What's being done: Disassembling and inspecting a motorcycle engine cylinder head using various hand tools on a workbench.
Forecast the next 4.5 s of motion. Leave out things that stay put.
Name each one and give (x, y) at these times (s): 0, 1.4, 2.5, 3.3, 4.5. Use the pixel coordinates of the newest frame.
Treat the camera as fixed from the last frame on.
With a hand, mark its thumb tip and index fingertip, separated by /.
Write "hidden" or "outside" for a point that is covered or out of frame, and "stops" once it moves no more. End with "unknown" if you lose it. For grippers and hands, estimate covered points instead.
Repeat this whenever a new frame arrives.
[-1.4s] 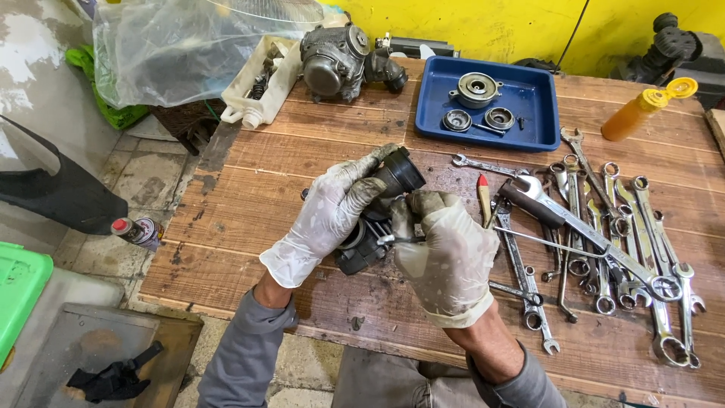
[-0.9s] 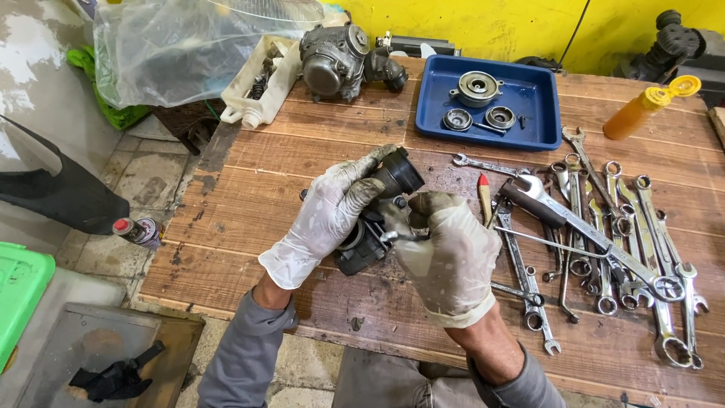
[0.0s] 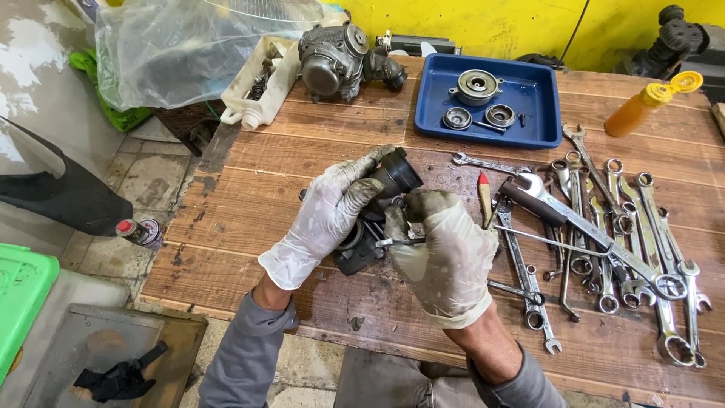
dark intake manifold elbow: (392, 178) (393, 177) (394, 178) (393, 185) (404, 190)
small silver combination wrench: (402, 241) (410, 233) (401, 247) (442, 230) hidden
left hand: (382, 176)/(385, 150) (382, 176)/(385, 148) (379, 180)/(384, 154) (410, 233)/(398, 147) (403, 223)/(397, 164)
right hand: (404, 223)/(407, 209) (410, 234)/(419, 209) (402, 231)/(409, 210) (400, 197)/(409, 195) (485, 97)/(497, 92)

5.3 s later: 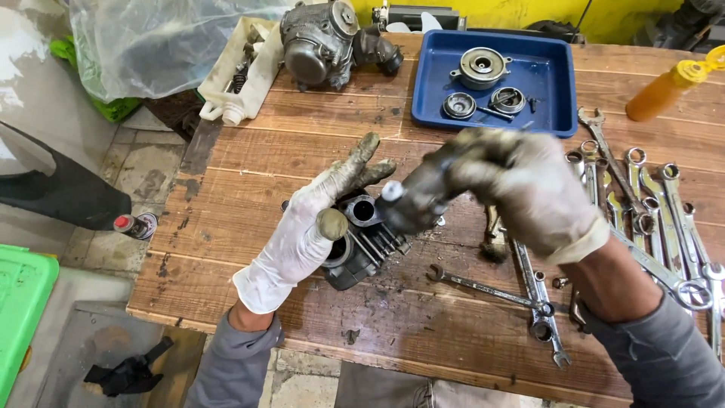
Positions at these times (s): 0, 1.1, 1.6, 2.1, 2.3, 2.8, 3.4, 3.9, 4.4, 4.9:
grey metal cylinder head: (360, 244) (328, 245) (340, 244) (345, 234) (344, 232) (355, 209) (352, 183) stops
dark intake manifold elbow: (417, 198) (497, 88) stops
small silver combination wrench: hidden hidden (535, 102) hidden hidden hidden (431, 169) hidden hidden hidden
left hand: (333, 225)/(370, 140) (300, 208)/(357, 149) (305, 205)/(353, 143) (249, 208)/(265, 162) (283, 211)/(300, 195) (303, 178)/(311, 186) (306, 150)/(308, 169) (298, 150)/(300, 149) (306, 154)/(304, 145) (280, 148)/(296, 155)
right hand: (456, 177)/(452, 159) (548, 83)/(552, 84) (507, 118)/(511, 120) (384, 251)/(393, 213) (390, 246)/(401, 212) (405, 201)/(408, 200) (394, 186)/(401, 176) (430, 219)/(422, 210) (429, 224)/(424, 211) (429, 234)/(422, 222)

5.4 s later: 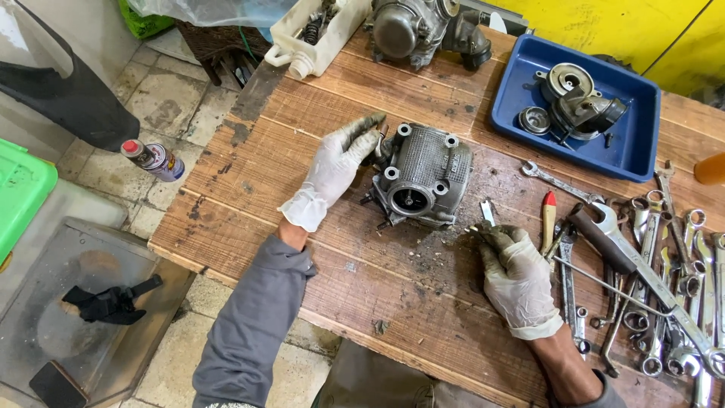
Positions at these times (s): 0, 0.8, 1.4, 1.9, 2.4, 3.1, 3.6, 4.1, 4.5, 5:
grey metal cylinder head: (420, 175) (432, 175) (424, 164) (446, 171) (445, 175) (446, 177) (436, 179) (423, 181) (419, 178) (418, 177)
dark tubular spark plug socket: (600, 240) (600, 240) (600, 240) (600, 240) (600, 240) (600, 240) (597, 236) (457, 242) (441, 233) (438, 234)
left hand: (382, 130)/(387, 116) (396, 173)/(401, 148) (441, 214)/(409, 210) (435, 218)/(439, 206) (442, 222)/(441, 211) (442, 222)/(444, 212) (400, 206)/(396, 175) (446, 134)/(445, 124) (439, 130)/(439, 122) (438, 129)/(438, 121)
right hand: (481, 247)/(480, 235) (518, 248)/(520, 232) (606, 320)/(607, 297) (646, 377)/(652, 364) (712, 366)/outside (640, 307)/(668, 284) (609, 263)/(619, 262) (465, 270)/(476, 254) (445, 243)/(449, 245) (449, 240)/(434, 248)

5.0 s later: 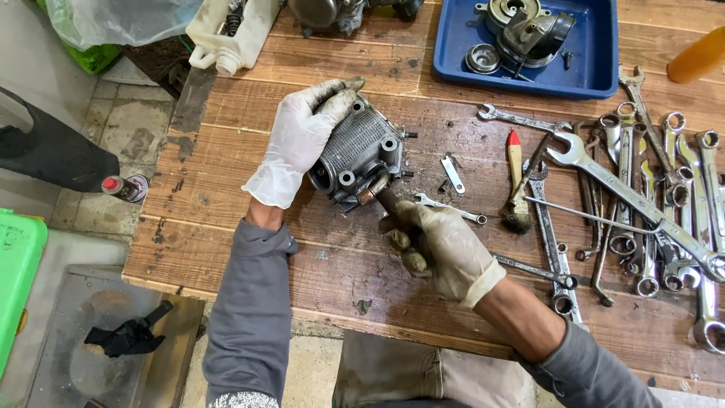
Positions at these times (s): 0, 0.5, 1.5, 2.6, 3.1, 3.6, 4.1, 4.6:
dark tubular spark plug socket: (393, 206) (392, 204) (434, 211) (394, 201) stops
right hand: (400, 211)/(389, 222) (388, 212)/(387, 220) (411, 226)/(434, 197) (378, 210)/(390, 199) (385, 210)/(392, 220) (384, 214)/(399, 210) (407, 213)/(405, 199) (390, 215)/(401, 206)

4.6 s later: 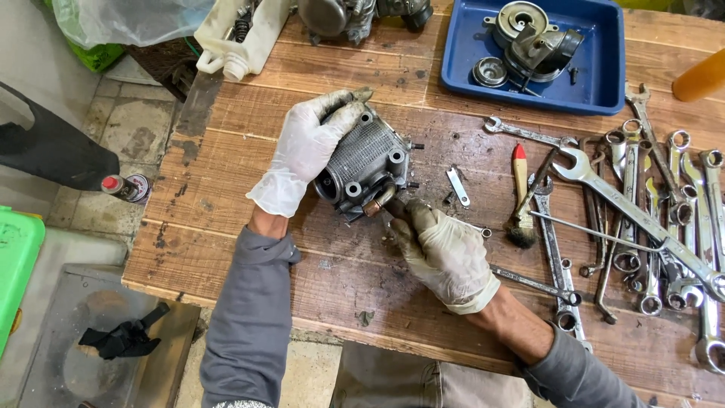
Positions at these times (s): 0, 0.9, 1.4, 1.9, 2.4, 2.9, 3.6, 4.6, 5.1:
right hand: (396, 227)/(407, 219) (410, 239)/(400, 213) (401, 235)/(404, 213) (400, 231)/(403, 207) (400, 234)/(404, 203) (394, 228)/(400, 213) (394, 225)/(404, 221) (406, 229)/(401, 206) (398, 220)/(405, 212)

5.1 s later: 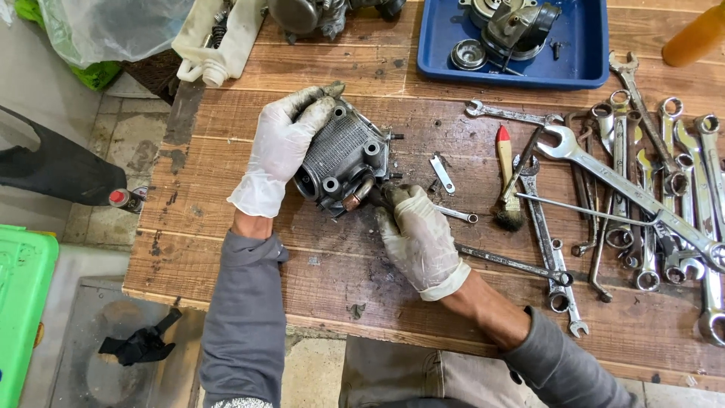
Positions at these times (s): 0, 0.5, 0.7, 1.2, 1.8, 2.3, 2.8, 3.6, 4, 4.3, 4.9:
grey metal cylinder head: (343, 158) (344, 157) (342, 157) (321, 135) (321, 135) (321, 135) (321, 135) (321, 135) (321, 135) (321, 135) (346, 156)
dark tubular spark plug socket: (382, 198) (388, 207) (407, 208) (443, 191) (447, 187) (464, 168) (459, 170) (465, 163) stops
spark plug with white insulator: hidden hidden hidden (410, 172) (409, 162) (408, 163) (409, 165) (412, 174) (423, 170) (430, 169) (444, 168)
left hand: (345, 103)/(347, 94) (346, 103)/(346, 92) (338, 100)/(337, 79) (420, 182)/(422, 147) (392, 148)/(398, 140) (392, 146)/(398, 143) (395, 150)/(398, 148) (400, 159)/(404, 153) (401, 159)/(401, 123) (363, 122)/(317, 46) (358, 136)/(330, 86)
right hand: (383, 212)/(390, 203) (396, 225)/(399, 211) (417, 220)/(414, 201) (458, 201)/(456, 195) (463, 194)/(461, 182) (469, 194)/(482, 182) (453, 192)/(480, 174) (414, 192)/(427, 170) (429, 180)/(437, 172) (461, 178)/(470, 173) (457, 182)/(484, 164)

